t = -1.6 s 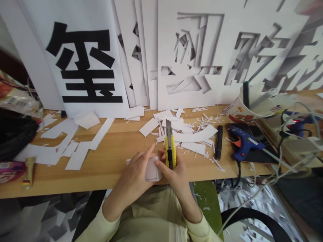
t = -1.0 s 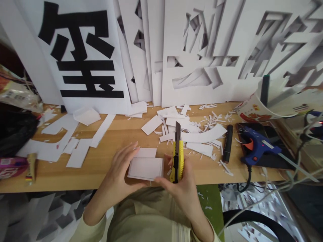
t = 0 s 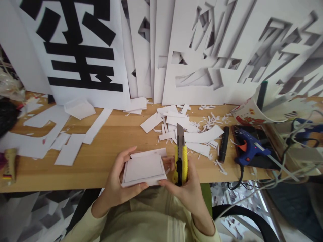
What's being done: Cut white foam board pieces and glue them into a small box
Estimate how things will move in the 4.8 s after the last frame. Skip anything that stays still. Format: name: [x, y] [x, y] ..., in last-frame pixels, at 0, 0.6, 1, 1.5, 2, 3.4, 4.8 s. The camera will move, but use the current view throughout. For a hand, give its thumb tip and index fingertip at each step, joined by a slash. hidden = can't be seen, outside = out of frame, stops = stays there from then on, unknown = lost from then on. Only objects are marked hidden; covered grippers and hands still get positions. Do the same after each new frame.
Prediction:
small white foam board box: [144, 168] [156, 185] [157, 203] [162, 206] [162, 207] [161, 201] [140, 167]
yellow utility knife: [181, 156] [193, 163] [198, 175] [201, 178] [200, 177] [198, 176] [166, 168]
left hand: [145, 180]/[134, 148] [158, 200]/[148, 171] [157, 226]/[145, 192] [159, 228]/[147, 195] [160, 223]/[151, 194] [153, 213]/[148, 189] [130, 173]/[147, 152]
right hand: [159, 180]/[171, 161] [171, 176]/[182, 174] [175, 192]/[184, 181] [179, 196]/[186, 183] [179, 197]/[186, 183] [176, 195]/[183, 176] [172, 179]/[162, 159]

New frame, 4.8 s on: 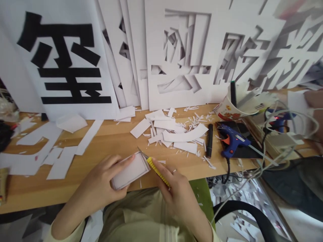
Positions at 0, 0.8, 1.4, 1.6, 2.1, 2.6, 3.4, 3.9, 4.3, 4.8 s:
small white foam board box: [130, 171] [133, 172] [132, 172] [131, 171] [132, 170] [133, 170] [133, 169] [133, 170] [134, 169] [139, 166]
yellow utility knife: [155, 169] [151, 167] [151, 165] [151, 163] [150, 163] [152, 162] [153, 162] [153, 162] [154, 160] [180, 154]
left hand: [122, 178]/[136, 155] [121, 178]/[137, 156] [122, 177]/[136, 155] [120, 176]/[136, 156] [123, 178]/[135, 157] [124, 177]/[136, 157] [123, 178]/[136, 157] [122, 178]/[136, 159] [123, 176]/[136, 158] [129, 174]/[132, 146]
right hand: [162, 179]/[151, 160] [162, 184]/[154, 160] [162, 179]/[152, 161] [161, 177]/[150, 159] [162, 178]/[153, 156] [162, 175]/[152, 158] [164, 175]/[154, 158] [163, 175]/[153, 158] [164, 172]/[154, 156] [164, 168]/[167, 163]

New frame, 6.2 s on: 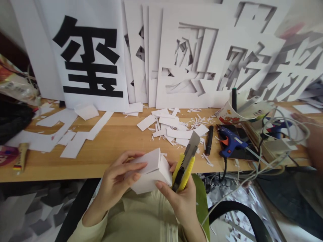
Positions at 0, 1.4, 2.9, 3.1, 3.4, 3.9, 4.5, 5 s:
small white foam board box: [150, 172] [154, 173] [150, 169] [148, 170] [141, 165] [132, 142] [136, 141] [136, 141]
yellow utility knife: [185, 163] [179, 162] [187, 158] [173, 158] [149, 153] [153, 139] [147, 141] [151, 144]
left hand: [140, 173]/[146, 165] [136, 208]/[154, 159] [140, 185]/[142, 149] [140, 183]/[143, 146] [138, 175]/[141, 146] [133, 147]/[131, 134] [137, 145]/[139, 132] [138, 146]/[139, 133]
right hand: [155, 181]/[169, 172] [165, 166]/[171, 166] [156, 183]/[172, 163] [147, 187]/[161, 159] [135, 182]/[144, 149] [152, 144]/[149, 130] [155, 162]/[146, 139] [156, 162]/[153, 131]

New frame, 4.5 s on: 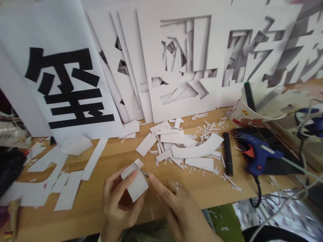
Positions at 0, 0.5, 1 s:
yellow utility knife: [149, 177] [154, 182] [152, 186]
right hand: [164, 204]/[146, 176] [165, 202]/[152, 170] [157, 205]/[141, 178]

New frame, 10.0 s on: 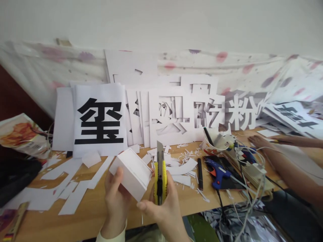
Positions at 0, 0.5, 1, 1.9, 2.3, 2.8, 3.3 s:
small white foam board box: [131, 174] [137, 177] [132, 181] [142, 187] [143, 189] [145, 191] [147, 192]
yellow utility knife: [160, 176] [161, 184] [172, 203] [169, 213] [170, 213] [174, 214] [177, 212]
left hand: [118, 164]/[120, 157] [122, 175]/[140, 173] [118, 175]/[125, 164] [128, 174]/[143, 176] [129, 174]/[142, 175] [133, 174]/[143, 176] [135, 175]/[144, 173]
right hand: [136, 198]/[153, 169] [136, 199]/[151, 178] [169, 208]/[168, 196] [162, 226]/[173, 212] [163, 227]/[173, 212] [168, 225]/[179, 212] [172, 222]/[183, 210]

